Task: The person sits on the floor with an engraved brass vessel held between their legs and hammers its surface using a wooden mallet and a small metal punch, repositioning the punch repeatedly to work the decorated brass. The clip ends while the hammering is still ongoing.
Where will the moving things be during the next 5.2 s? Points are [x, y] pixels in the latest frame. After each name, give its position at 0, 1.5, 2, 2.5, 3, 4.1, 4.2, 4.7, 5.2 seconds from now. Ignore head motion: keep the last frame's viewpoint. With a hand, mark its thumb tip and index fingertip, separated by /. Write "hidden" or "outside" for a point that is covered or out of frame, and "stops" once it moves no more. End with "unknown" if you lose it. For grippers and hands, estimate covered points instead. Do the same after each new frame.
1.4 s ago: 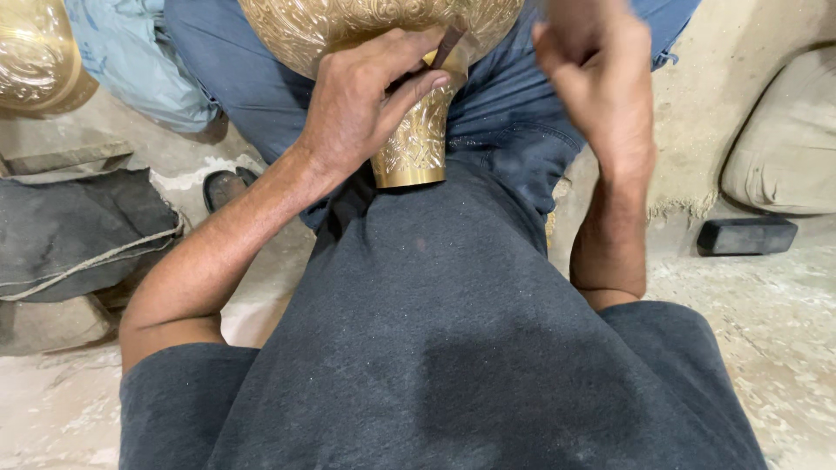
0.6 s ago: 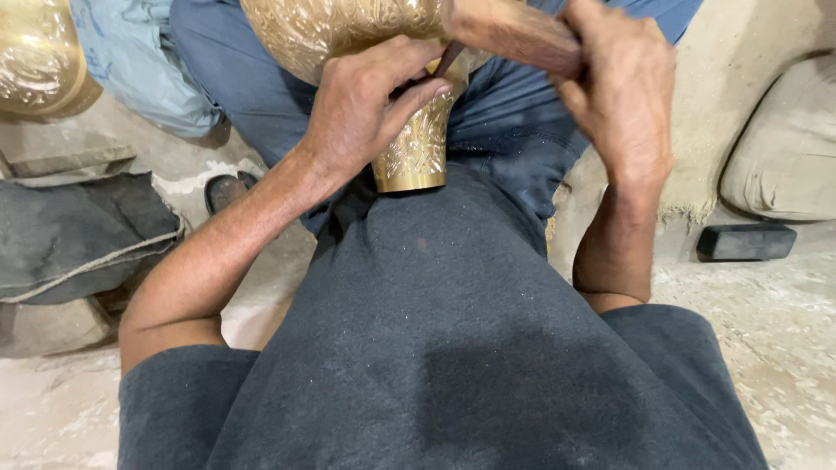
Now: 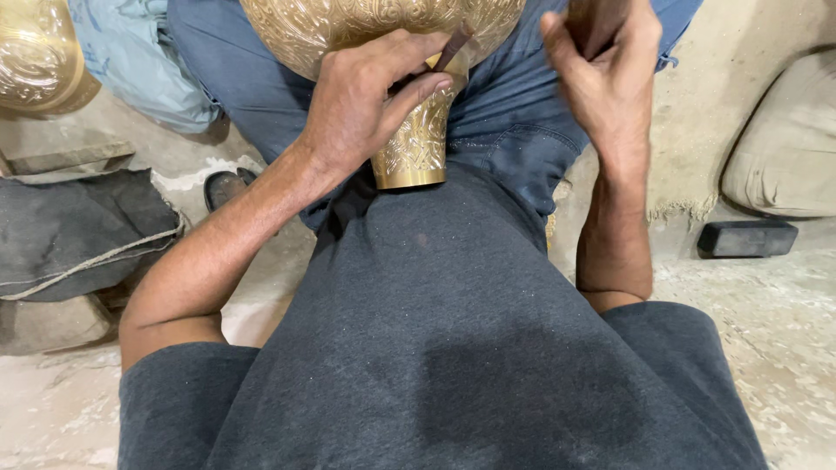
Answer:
wooden mallet: [594, 22] [518, 30] [517, 30] [530, 31] [652, 26] [603, 29] [561, 35] [515, 47] [580, 47]
right hand: [550, 43]/[577, 29] [544, 58]/[570, 36] [556, 60]/[573, 11] [556, 55]/[583, 11] [593, 13]/outside [556, 57]/[585, 19] [552, 62]/[579, 21] [546, 74]/[563, 51] [544, 77]/[575, 47]

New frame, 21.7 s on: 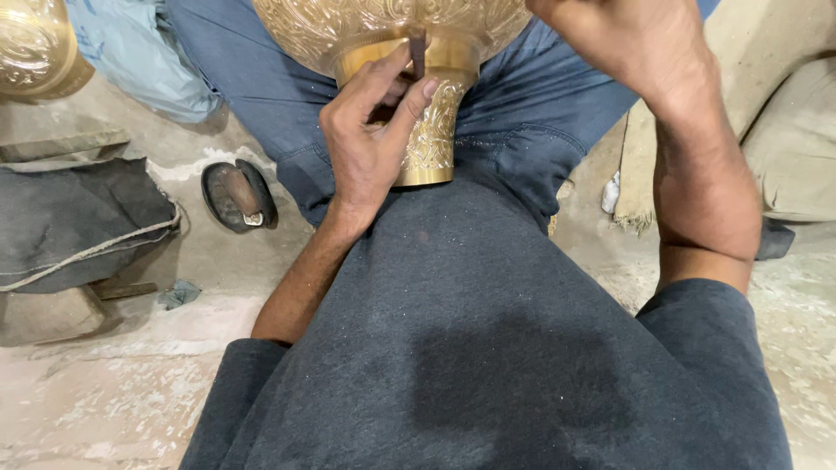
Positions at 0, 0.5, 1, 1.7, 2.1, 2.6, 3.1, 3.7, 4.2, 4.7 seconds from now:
wooden mallet: hidden hidden [564, 5] [541, 11] [539, 25] [521, 40] [624, 20] [502, 28] stops
small metal punch: [418, 56] [420, 56] [422, 56] [426, 58] [381, 32] [435, 67] [439, 63] stops
left hand: [432, 88]/[412, 50] [432, 88]/[415, 50] [434, 87]/[419, 47] [433, 92]/[418, 48] [409, 70]/[403, 31] [439, 101]/[434, 63] [439, 97]/[435, 55] stops

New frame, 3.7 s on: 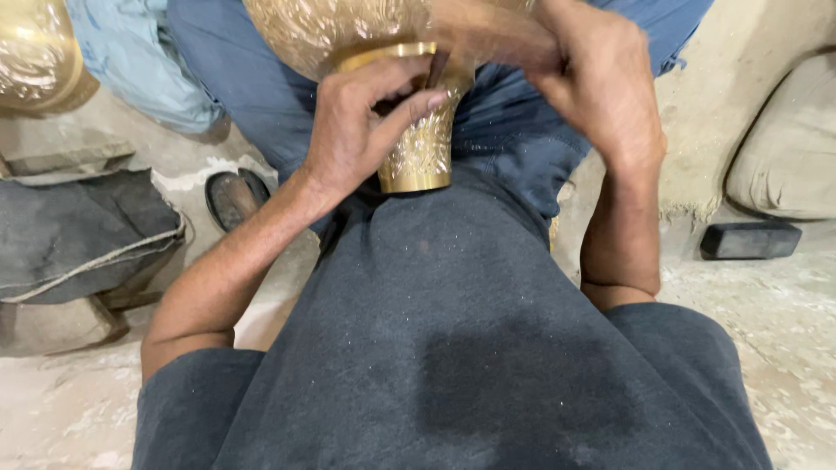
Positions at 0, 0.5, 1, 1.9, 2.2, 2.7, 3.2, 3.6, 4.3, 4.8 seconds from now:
wooden mallet: [499, 34] [503, 36] [502, 33] [575, 30] [508, 38] [510, 37] [550, 30] [502, 40] [581, 33] [521, 25]
small metal punch: [436, 70] [440, 69] [441, 71] [445, 69] [444, 72] [443, 73] [446, 69] [442, 74] [393, 40] [431, 59]
left hand: [440, 101]/[433, 59] [441, 103]/[436, 65] [442, 101]/[434, 63] [443, 103]/[438, 63] [443, 104]/[439, 61] [442, 103]/[438, 66] [440, 103]/[438, 63] [442, 105]/[439, 64] [416, 80]/[413, 38] [431, 97]/[422, 51]
right hand: [537, 59]/[551, 45] [531, 58]/[546, 41] [545, 50]/[566, 45] [548, 66]/[557, 27] [547, 55]/[562, 35] [548, 59]/[570, 27] [537, 50]/[570, 42] [544, 62]/[558, 41] [535, 42]/[576, 27] [546, 54]/[564, 8]

